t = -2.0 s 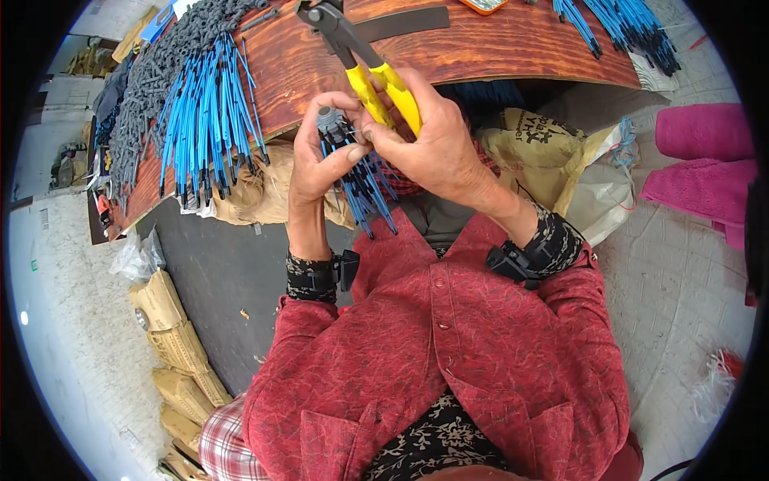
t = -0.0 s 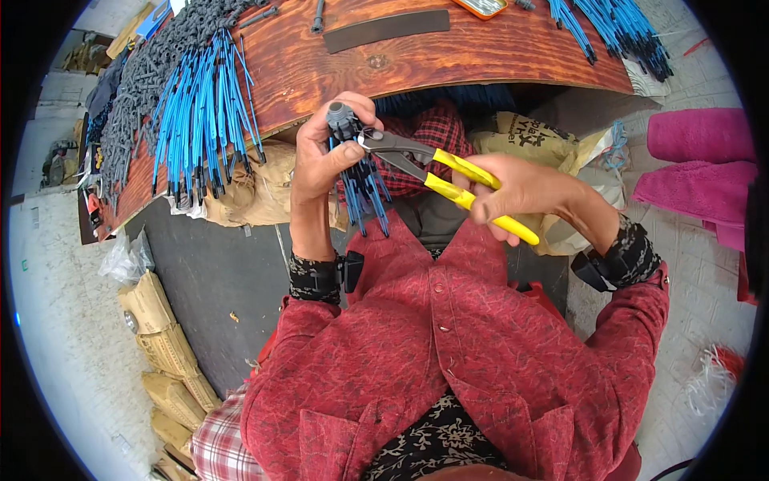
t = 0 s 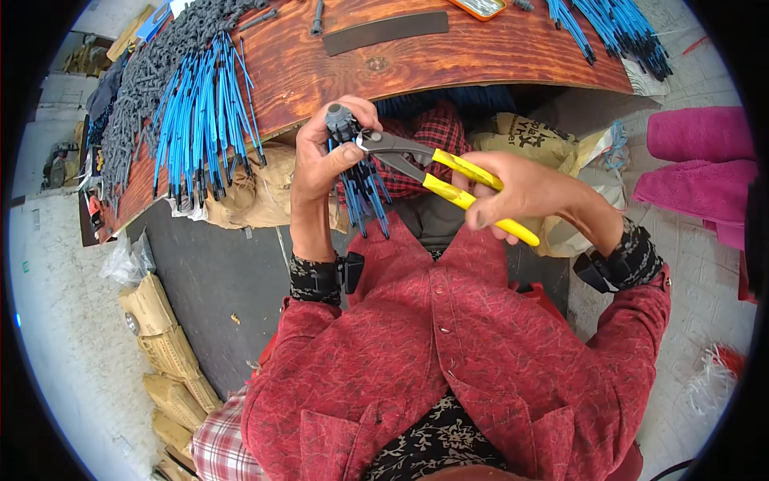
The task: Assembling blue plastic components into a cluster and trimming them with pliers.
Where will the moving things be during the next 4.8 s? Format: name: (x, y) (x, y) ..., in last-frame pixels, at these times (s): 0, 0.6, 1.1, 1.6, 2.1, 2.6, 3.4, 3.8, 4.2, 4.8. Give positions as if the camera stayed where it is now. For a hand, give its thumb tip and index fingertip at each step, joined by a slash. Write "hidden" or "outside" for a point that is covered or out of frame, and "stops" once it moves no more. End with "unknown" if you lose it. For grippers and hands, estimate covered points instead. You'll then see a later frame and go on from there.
yellow-handled cutting pliers: (442, 172) (432, 187) (429, 165) (445, 196) (430, 171) (440, 175) (438, 148) (441, 167) (435, 181) (433, 169)
cluster of blue plastic ribs on a gray hub: (358, 172) (356, 181) (352, 180) (364, 188) (354, 182) (359, 179) (358, 176) (360, 182) stops
left hand: (359, 151)/(368, 120) (354, 171)/(362, 131) (345, 170)/(352, 124) (358, 181)/(370, 139) (347, 170)/(354, 139) (358, 166)/(364, 126) (354, 162)/(360, 120) (356, 169)/(365, 128) (348, 171)/(357, 128) (345, 172)/(356, 128)
right hand: (456, 219)/(467, 205) (464, 170)/(453, 230) (464, 195)/(463, 153) (474, 170)/(469, 253) (470, 223)/(474, 180) (473, 153)/(456, 221) (485, 181)/(477, 127) (487, 176)/(487, 203) (464, 197)/(476, 209) (482, 205)/(438, 166)

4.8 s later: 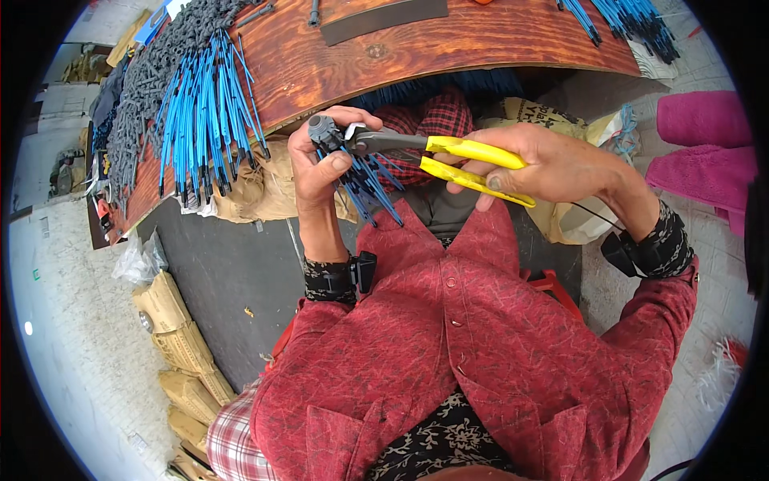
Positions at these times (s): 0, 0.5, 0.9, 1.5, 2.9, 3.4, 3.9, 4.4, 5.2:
yellow-handled cutting pliers: (437, 156) (439, 156) (442, 152) (428, 157) (410, 221) (426, 195) (444, 177) (457, 163) (413, 170)
cluster of blue plastic ribs on a gray hub: (358, 172) (358, 175) (362, 173) (355, 175) (345, 188) (348, 184) (364, 180) (376, 176) (344, 177)
left hand: (347, 162)/(358, 117) (347, 164)/(359, 117) (349, 167)/(360, 117) (337, 164)/(347, 119) (315, 192)/(339, 148) (326, 178)/(344, 125) (351, 177)/(363, 124) (374, 166)/(380, 118) (323, 164)/(329, 111)
right hand: (489, 192)/(443, 153) (494, 192)/(448, 161) (502, 186)/(459, 157) (472, 185)/(438, 167) (447, 223)/(413, 262) (458, 216)/(449, 220) (486, 201)/(481, 199) (507, 193)/(498, 179) (454, 198)/(452, 192)

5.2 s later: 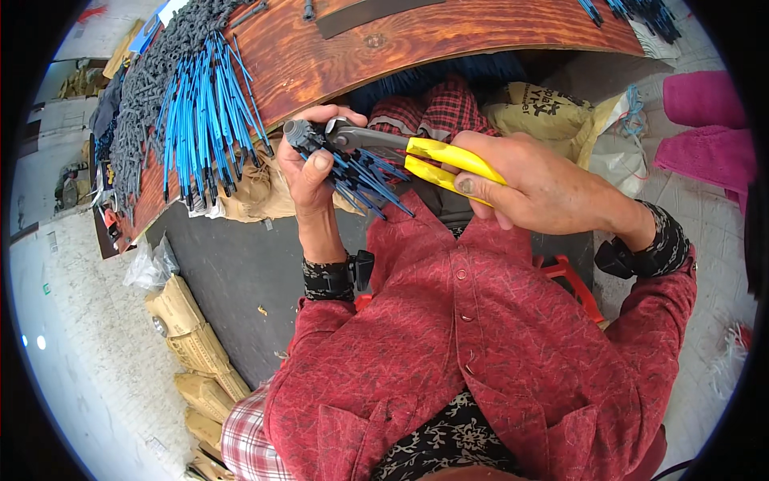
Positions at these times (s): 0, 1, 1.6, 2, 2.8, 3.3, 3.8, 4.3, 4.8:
yellow-handled cutting pliers: (419, 160) (426, 156) (426, 155) (423, 152) (423, 159) (435, 139) (443, 141) (454, 120) (454, 43)
cluster of blue plastic ribs on a gray hub: (350, 171) (356, 168) (360, 162) (355, 162) (364, 160) (360, 165) (365, 171) (382, 163) (345, 159)
left hand: (326, 159)/(330, 105) (338, 156)/(340, 103) (340, 134)/(335, 86) (332, 146)/(330, 93) (346, 139)/(336, 95) (334, 143)/(324, 87) (352, 151)/(343, 102) (378, 138)/(364, 91) (330, 130)/(288, 76)
right hand: (464, 187)/(461, 181) (471, 186)/(472, 179) (472, 181)/(473, 164) (467, 183)/(471, 169) (469, 193)/(472, 174) (480, 173)/(481, 157) (504, 169)/(492, 149) (527, 145)/(511, 118) (477, 76)/(487, 54)

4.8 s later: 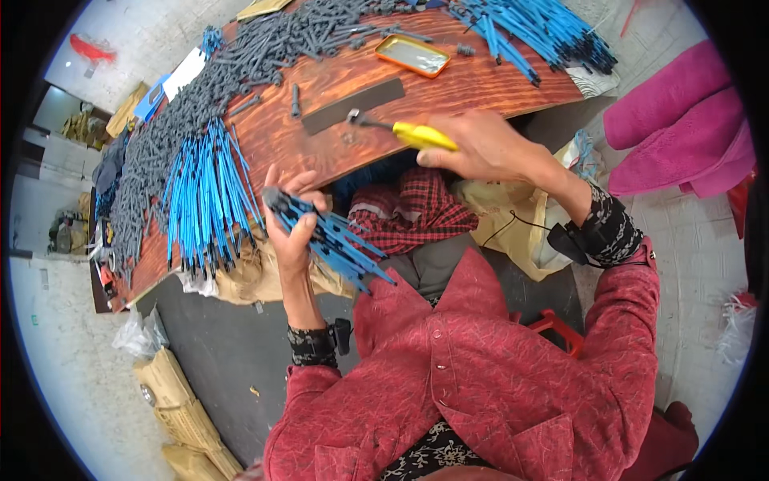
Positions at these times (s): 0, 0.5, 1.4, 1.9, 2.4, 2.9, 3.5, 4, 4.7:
yellow-handled cutting pliers: (407, 132) (411, 115) (412, 112) (412, 112) (412, 110) (394, 182) (389, 201) (382, 196) (384, 198)
cluster of blue plastic ribs on a gray hub: (327, 238) (287, 259) (320, 293) (302, 256) (327, 253) (327, 245) (339, 244) stops
left hand: (314, 213)/(279, 167) (252, 249)/(240, 207) (264, 293)/(256, 251) (275, 251)/(256, 200) (314, 233)/(318, 186) (314, 213)/(299, 166) (341, 211)/(318, 167) (341, 209)/(322, 175) (338, 205)/(321, 177)
right hand: (427, 158)/(435, 137) (434, 122)/(430, 100) (429, 222)/(421, 219) (404, 154)/(390, 141) (430, 119)/(420, 98) (400, 205)/(407, 202) (402, 217)/(425, 210) (400, 216)/(424, 208) (388, 218)/(408, 206)

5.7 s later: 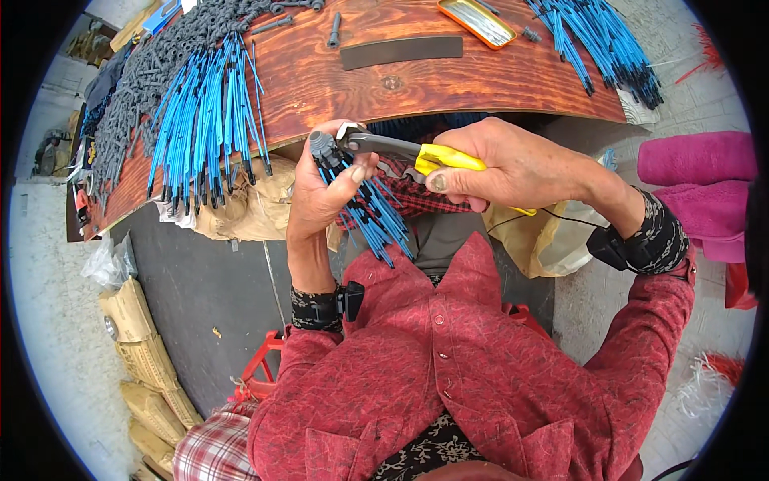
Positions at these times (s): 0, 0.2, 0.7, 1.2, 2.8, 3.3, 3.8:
yellow-handled cutting pliers: (430, 160) (431, 162) (434, 168) (437, 163) (479, 91) stops
cluster of blue plastic ribs on a gray hub: (362, 200) (362, 201) (362, 203) (366, 203) (281, 190) (284, 189) (290, 188)
left hand: (363, 168)/(351, 127) (362, 168)/(351, 129) (363, 171)/(352, 136) (371, 169)/(360, 137) (296, 158)/(271, 125) (295, 158)/(272, 126) (284, 162)/(263, 131)

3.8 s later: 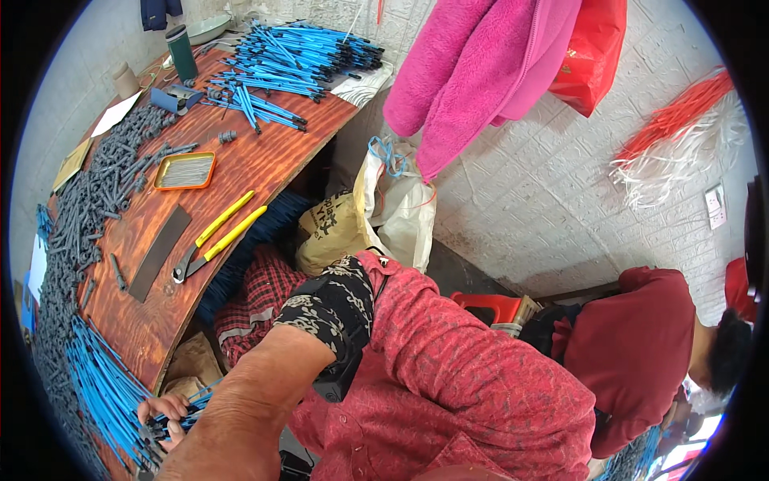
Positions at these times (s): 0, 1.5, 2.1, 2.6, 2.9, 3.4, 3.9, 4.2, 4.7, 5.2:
cluster of blue plastic ribs on a gray hub: (179, 417) (305, 381) (282, 404) (259, 404) (254, 399) (245, 404) (243, 403) (245, 407) (237, 408) (238, 412)
left hand: (159, 406)/(135, 394) (207, 399)/(205, 393) (229, 390)/(231, 381) (244, 393)/(245, 381) (258, 391)/(271, 377) (224, 423)/(198, 397) (218, 412)/(212, 392) (226, 409)/(213, 396) (223, 409)/(187, 389) (222, 409)/(166, 384)

